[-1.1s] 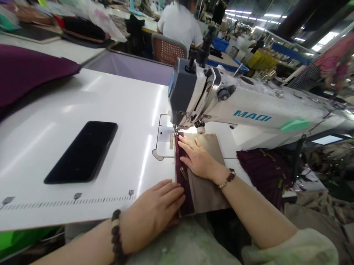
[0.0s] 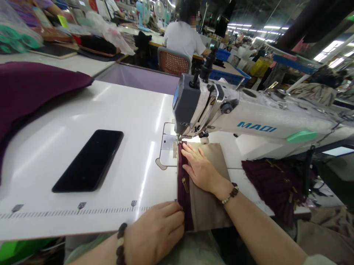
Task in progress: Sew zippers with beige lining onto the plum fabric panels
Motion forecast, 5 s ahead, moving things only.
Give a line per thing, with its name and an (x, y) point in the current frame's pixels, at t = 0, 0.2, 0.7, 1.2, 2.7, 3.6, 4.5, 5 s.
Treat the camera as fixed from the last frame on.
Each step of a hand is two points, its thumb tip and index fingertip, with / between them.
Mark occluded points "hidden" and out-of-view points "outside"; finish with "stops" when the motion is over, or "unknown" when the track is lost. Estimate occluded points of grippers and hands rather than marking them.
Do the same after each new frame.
plum zipper with beige lining: (203, 188) (203, 188) (202, 188) (202, 186) (205, 189) (195, 170) (201, 174) (209, 188)
plum fabric panel with slot: (30, 92) (30, 92) (30, 92) (30, 92) (30, 92) outside (70, 155) (138, 168)
left hand: (188, 233)/(184, 236) (187, 231)/(183, 236) (186, 233)/(183, 235) (186, 231)/(185, 233) (152, 205)/(158, 201) outside unknown

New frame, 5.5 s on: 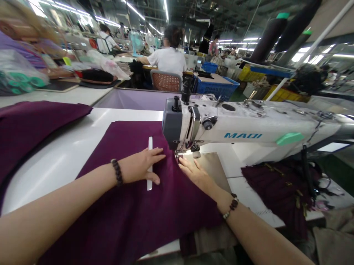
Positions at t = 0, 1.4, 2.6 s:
plum zipper with beige lining: (211, 184) (207, 210) (206, 208)
plum fabric panel with slot: (136, 188) (131, 176) (138, 167)
left hand: (159, 186)/(166, 159) (155, 189)/(166, 190) (162, 173)/(159, 184)
right hand: (187, 175)/(178, 166) (182, 181)/(178, 166) (186, 181)/(177, 166)

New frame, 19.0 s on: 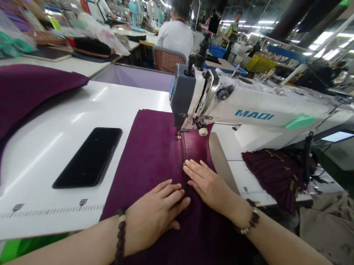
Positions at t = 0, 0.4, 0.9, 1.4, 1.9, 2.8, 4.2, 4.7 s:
plum zipper with beige lining: (218, 158) (218, 156) (217, 154) (217, 150) (215, 145) (211, 136) stops
plum fabric panel with slot: (170, 188) (170, 185) (170, 183) (171, 174) (168, 165) (163, 149) (165, 144) (165, 144)
left hand: (184, 225)/(190, 201) (184, 224)/(190, 201) (184, 223)/(190, 199) (184, 210)/(190, 190) (180, 190)/(187, 175) (177, 164)/(184, 153) (182, 172)/(185, 153) (181, 173)/(184, 152)
right hand: (191, 180)/(182, 169) (191, 180)/(182, 168) (191, 178)/(182, 167) (191, 171)/(182, 160) (188, 159)/(181, 149) (186, 142)/(181, 137) (182, 142)/(181, 141) (182, 141)/(182, 141)

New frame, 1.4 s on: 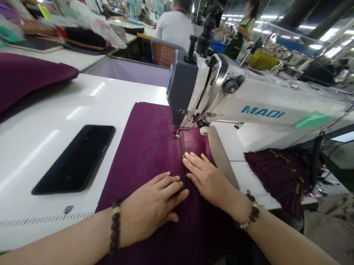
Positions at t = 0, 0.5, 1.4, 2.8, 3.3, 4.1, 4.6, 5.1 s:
plum zipper with beige lining: (219, 151) (217, 145) (213, 135) (214, 137) (214, 137) hidden hidden hidden
plum fabric panel with slot: (169, 177) (165, 166) (161, 149) (162, 143) (163, 143) (160, 134) (160, 133) (160, 131)
left hand: (182, 217)/(189, 194) (178, 194)/(186, 177) (176, 165)/(183, 154) (181, 174)/(184, 153) (179, 174)/(183, 152) (179, 159)/(181, 144) (180, 157)/(181, 143) (179, 156)/(181, 141)
right hand: (190, 173)/(181, 161) (188, 160)/(180, 149) (185, 141)/(180, 135) (181, 141)/(180, 140) (181, 140)/(181, 140) (182, 135)/(179, 135) unknown

